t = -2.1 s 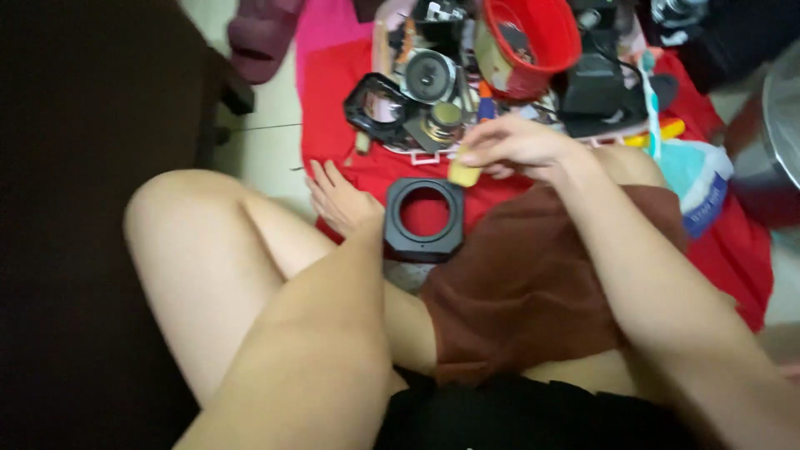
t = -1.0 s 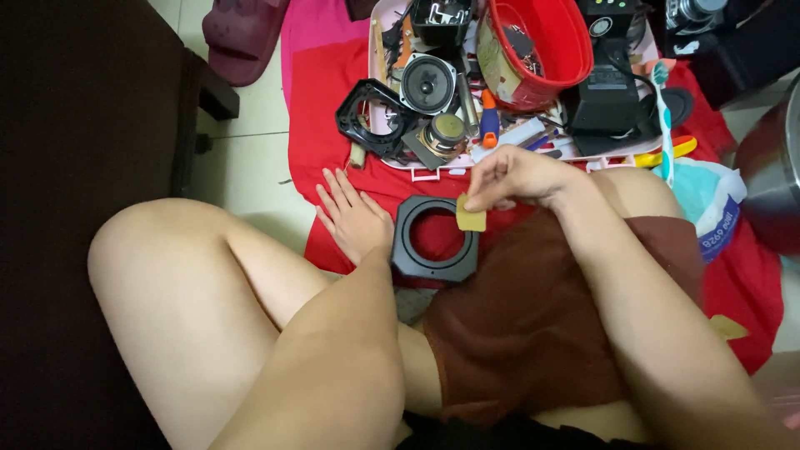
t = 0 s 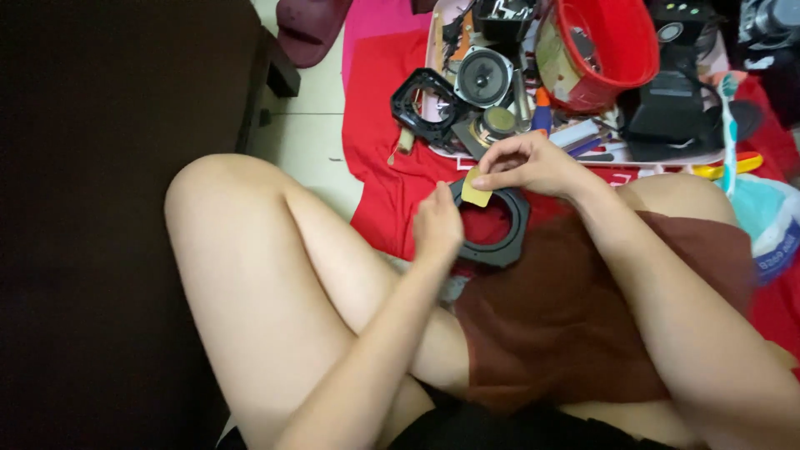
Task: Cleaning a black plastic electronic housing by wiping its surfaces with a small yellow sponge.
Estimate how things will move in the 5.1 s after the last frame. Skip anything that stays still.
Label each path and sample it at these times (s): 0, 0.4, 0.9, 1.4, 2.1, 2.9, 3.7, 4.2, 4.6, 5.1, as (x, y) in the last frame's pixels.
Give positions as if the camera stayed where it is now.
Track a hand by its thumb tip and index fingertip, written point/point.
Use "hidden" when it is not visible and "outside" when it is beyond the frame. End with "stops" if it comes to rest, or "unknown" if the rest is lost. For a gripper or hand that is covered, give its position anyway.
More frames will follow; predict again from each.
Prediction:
black plastic speaker housing: (489, 222) (482, 220) (486, 220) (493, 221) (491, 224) (477, 242) (460, 226) (442, 221) (455, 225) (477, 221)
small yellow sponge: (476, 188) (495, 183) (523, 190) (519, 191) (510, 170) (515, 178) (509, 196) (509, 195) (504, 178) (507, 180)
left hand: (443, 185)/(450, 192) (447, 187)/(448, 182) (452, 189)/(450, 181) (455, 190)/(455, 182) (453, 186)/(453, 177) (466, 231)/(433, 197) (511, 249)/(487, 227) (509, 221)/(475, 214) (492, 201)/(482, 204) (531, 230)/(509, 217)
right hand: (479, 188)/(477, 172) (498, 186)/(498, 172) (529, 192)/(531, 188) (519, 192)/(520, 182) (511, 175)/(513, 165) (512, 179)/(525, 164) (510, 205)/(513, 191) (510, 204)/(510, 187) (504, 184)/(511, 177) (499, 184)/(512, 175)

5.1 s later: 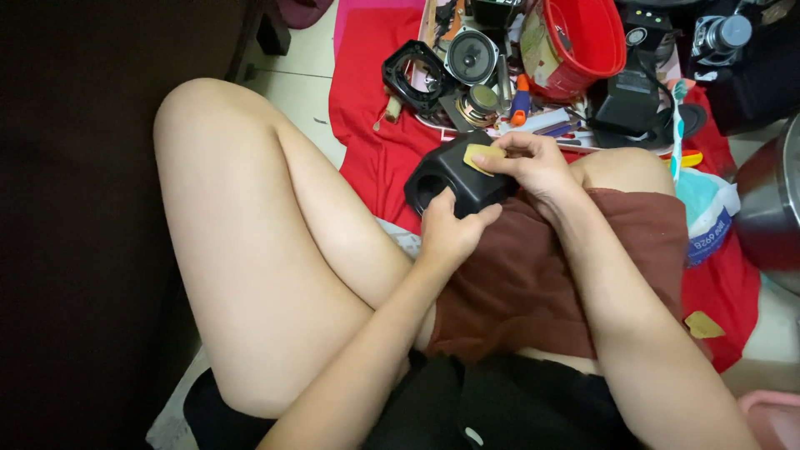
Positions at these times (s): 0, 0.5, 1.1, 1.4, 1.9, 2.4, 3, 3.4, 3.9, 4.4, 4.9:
small yellow sponge: (482, 157) (465, 190) (467, 182) (465, 187) (466, 185) (476, 193) (478, 189) (489, 179) (480, 190) (485, 182) (482, 193)
left hand: (498, 205)/(478, 194) (482, 173)/(453, 185) (457, 167)/(452, 188) (428, 160)/(454, 181) stops
right hand: (476, 160)/(488, 154) (466, 187)/(474, 132) (466, 180)/(478, 152) (460, 189)/(471, 163) (461, 186)/(470, 166) (467, 193)/(471, 165) (470, 189)/(471, 165) (475, 176)/(470, 162) (471, 188)/(470, 162) (474, 180)/(472, 162) (471, 196)/(468, 158)

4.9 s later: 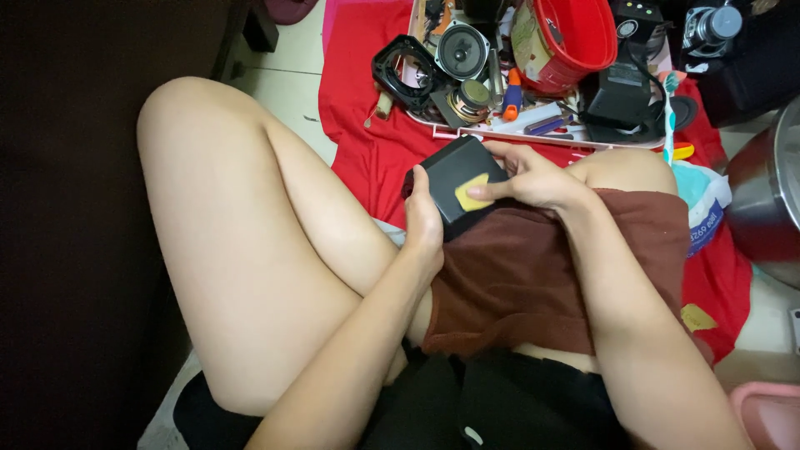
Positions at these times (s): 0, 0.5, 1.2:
small yellow sponge: (474, 193) (470, 169) (461, 178)
right hand: (463, 195)/(459, 157) (464, 167)/(463, 158) (464, 182)/(462, 160)

